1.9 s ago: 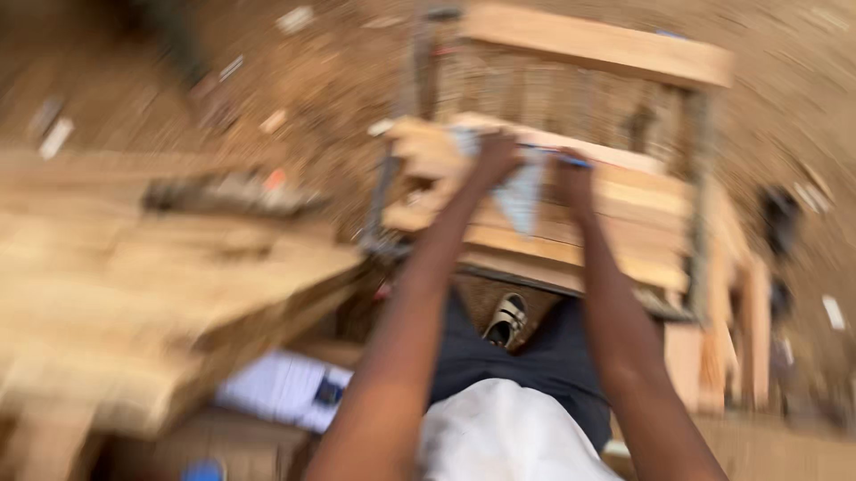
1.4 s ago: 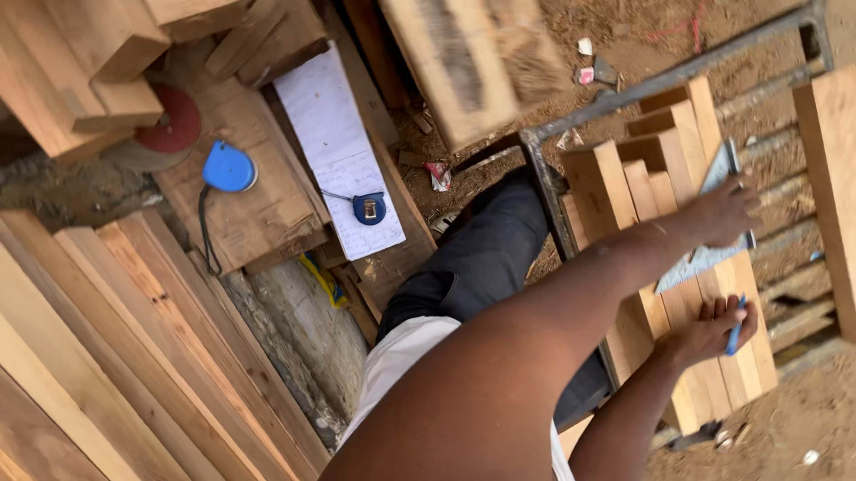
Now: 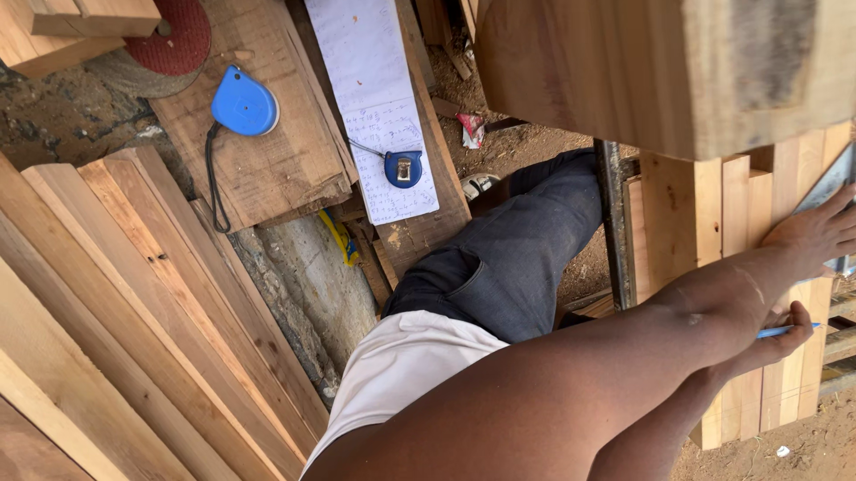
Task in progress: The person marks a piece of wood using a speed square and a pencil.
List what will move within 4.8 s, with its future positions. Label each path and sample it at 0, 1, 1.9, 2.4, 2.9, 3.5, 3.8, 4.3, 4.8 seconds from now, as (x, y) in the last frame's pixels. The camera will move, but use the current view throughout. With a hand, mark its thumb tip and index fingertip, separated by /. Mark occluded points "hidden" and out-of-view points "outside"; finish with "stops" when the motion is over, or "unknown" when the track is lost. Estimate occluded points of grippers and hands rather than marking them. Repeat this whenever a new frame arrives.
metal speed square: (832, 207) (835, 204) (814, 215) (742, 226) (767, 179) (796, 169) stops
blue pen: (784, 330) (785, 328) (765, 329) (739, 311) (778, 318) (779, 307) (777, 307) (779, 303) (823, 236)
left hand: (835, 274)/outside (835, 270)/outside (814, 274)/(845, 241) (778, 250)/(807, 220) (803, 204)/(818, 174) (844, 177)/(849, 174) (843, 179)/(846, 176) (844, 172)/(845, 170) (844, 170)/(843, 166)
right hand: (775, 312)/(788, 301) (791, 312)/(798, 299) (758, 316)/(776, 306) (750, 302)/(770, 296) (781, 306)/(796, 304) (787, 293)/(799, 295) (785, 293)/(797, 295) (797, 294)/(806, 290) (838, 225)/(835, 216)

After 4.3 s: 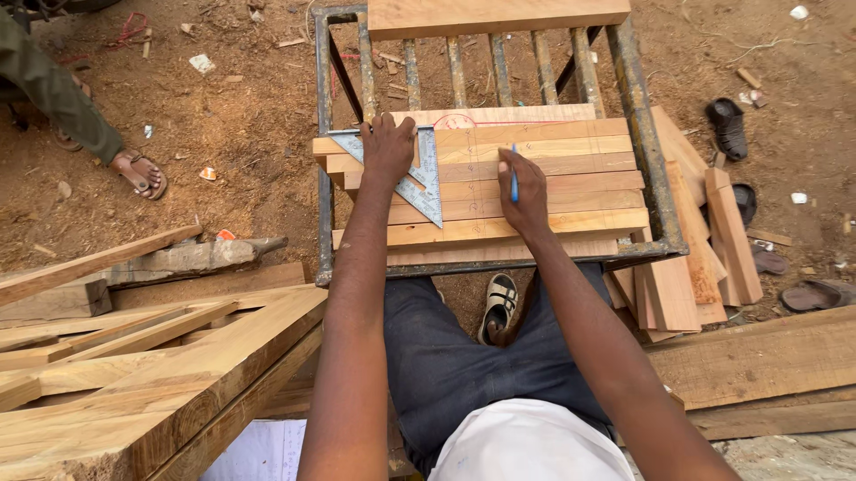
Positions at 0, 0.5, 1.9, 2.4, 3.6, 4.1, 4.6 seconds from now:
metal speed square: (408, 166) (407, 166) (379, 174) stops
blue pen: (514, 175) (459, 138) (467, 148) (476, 157) (462, 178) (470, 186) (472, 194)
left hand: (409, 134)/(410, 130) (408, 135)/(407, 131) (387, 148)/(385, 141) (386, 147)/(383, 140) stops
right hand: (501, 168)/(501, 154) (446, 136)/(443, 132) (446, 153)/(446, 151) (454, 160)/(453, 158) (442, 184)/(440, 180) (449, 196)/(446, 194) (449, 206)/(448, 204)

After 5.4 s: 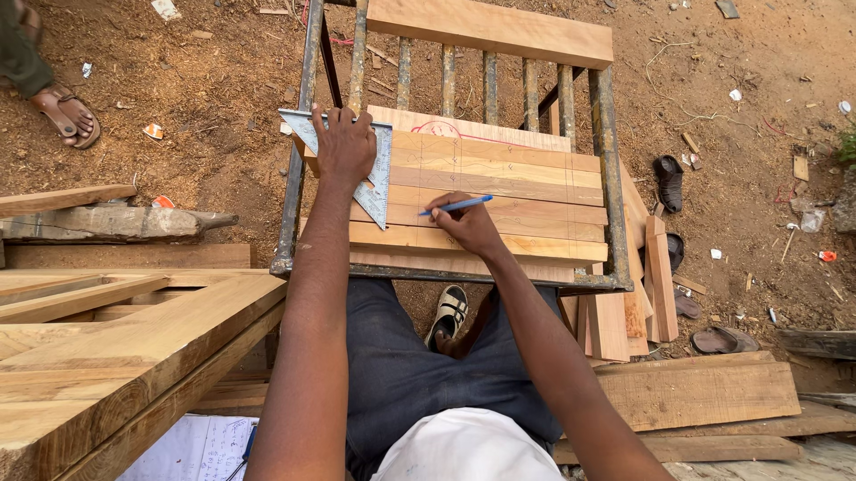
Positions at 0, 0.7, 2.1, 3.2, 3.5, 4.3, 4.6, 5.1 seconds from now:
metal speed square: (357, 155) (356, 153) (254, 274) (237, 157) (250, 215) (473, 178) (484, 175) (488, 177)
blue pen: (457, 206) (448, 225) (590, 264) (609, 194) (578, 238) (576, 278) (571, 277) (579, 272)
yellowish wooden board with knots: (455, 242) (455, 242) (444, 230) (428, 144) (410, 175) (396, 180) stops
left hand: (369, 129)/(366, 121) (367, 128)/(364, 123) (254, 230)/(262, 227) (218, 137)/(221, 128) (218, 190)/(228, 196) (486, 220)/(491, 213) (489, 217)/(497, 210) (495, 220)/(499, 214)
right hand: (433, 212)/(429, 209) (427, 238)/(423, 233) (578, 244)/(584, 240) (588, 174)/(599, 176) (557, 226)/(578, 216) (565, 257)/(571, 251) (559, 258)/(566, 251) (576, 253)/(575, 230)

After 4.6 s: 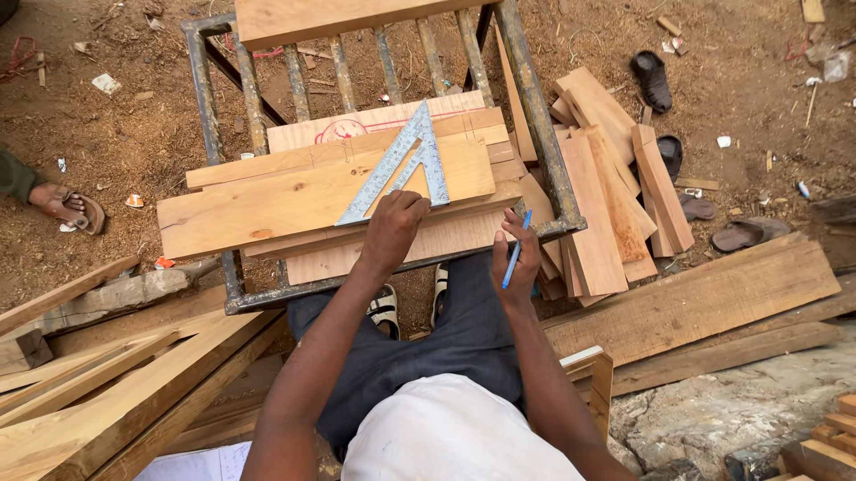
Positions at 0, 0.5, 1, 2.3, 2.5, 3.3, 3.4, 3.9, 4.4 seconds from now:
blue pen: (516, 250) (516, 245) (468, 153) (476, 151) (476, 151) (477, 147) (474, 147) (504, 196) (490, 190)
right hand: (500, 234)/(505, 226) (507, 228)/(505, 204) (451, 154)/(451, 150) (456, 148)/(453, 143) (455, 148)/(454, 142) (457, 146)/(458, 146) (456, 147)/(456, 146) (478, 193)/(479, 192) (469, 191)/(474, 187)

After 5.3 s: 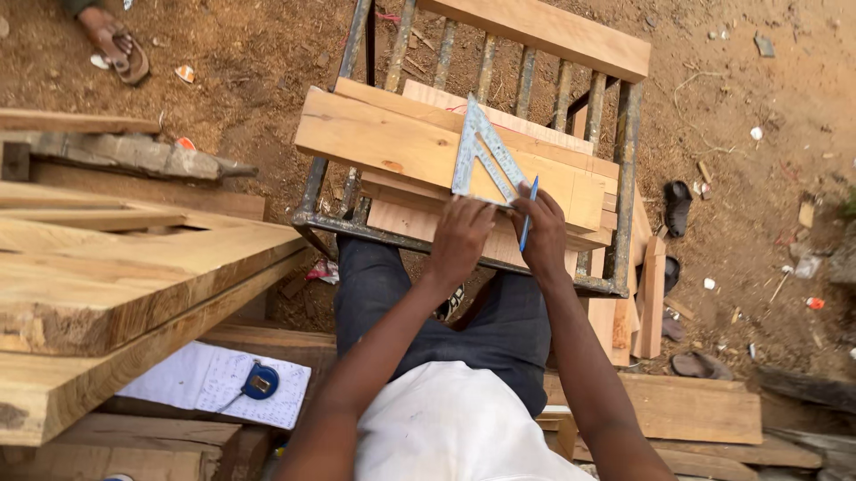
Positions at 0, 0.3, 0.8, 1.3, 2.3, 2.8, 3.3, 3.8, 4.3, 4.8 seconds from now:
metal speed square: (484, 163) (482, 157) (486, 158) (489, 154) (491, 169) (492, 178) (485, 175) (461, 161) stops
blue pen: (528, 214) (530, 211) (532, 211) (535, 211) (469, 139) (465, 130) (466, 126) (471, 152) (430, 153) (434, 130)
left hand: (486, 225)/(486, 209) (485, 211)/(490, 207) (489, 209)/(491, 207) (492, 210)/(492, 208) (491, 215)/(498, 204) (490, 220)/(499, 207) (487, 220)/(497, 208) (462, 208)/(465, 202) stops
right hand: (509, 212)/(516, 205) (504, 210)/(519, 202) (505, 211)/(519, 203) (509, 210)/(522, 202) (451, 154)/(461, 155) (450, 151)/(456, 150) (452, 140)/(450, 142) (454, 157)/(450, 160) (414, 163)/(422, 167) (421, 154)/(423, 149)

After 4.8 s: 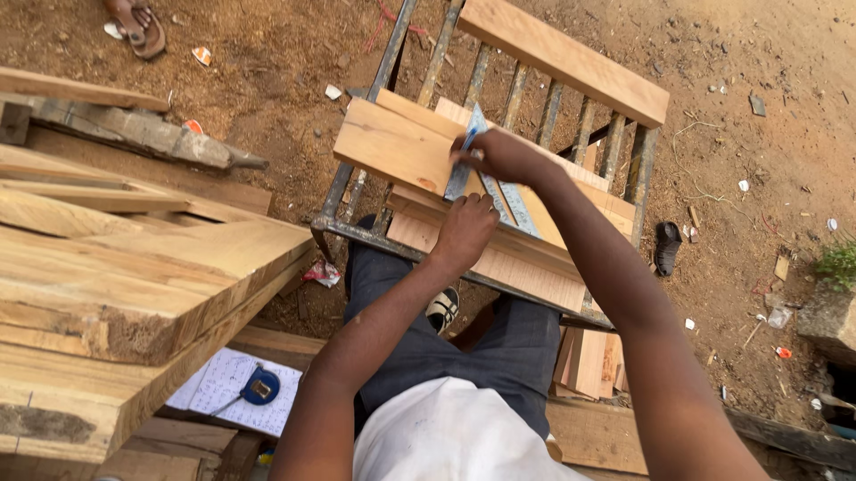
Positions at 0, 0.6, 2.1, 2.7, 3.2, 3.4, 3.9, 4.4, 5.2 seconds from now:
metal speed square: (484, 180) (478, 185) (377, 260) (424, 197) (486, 185) (493, 181) (501, 173) (502, 175) (496, 179)
blue pen: (467, 143) (460, 119) hidden (610, 276) (642, 323) (655, 313) (637, 296) (575, 264) (565, 227)
yellowish wooden board with knots: (479, 182) (479, 182) (618, 81) (522, 190) stops
left hand: (484, 226)/(487, 223) (474, 229)/(482, 223) (391, 301)/(393, 300) (429, 255)/(424, 228) (453, 226)/(442, 229) (493, 234)/(495, 215) (506, 218)/(521, 212) (506, 219)/(520, 216) (502, 221)/(511, 220)
right hand: (453, 165)/(452, 160) (451, 139)/(456, 138) (597, 23)/outside (634, 265)/(621, 259) (650, 309)/(662, 312) (639, 292)/(678, 306) (652, 302)/(635, 267) (566, 250)/(570, 235) (547, 223)/(543, 219)

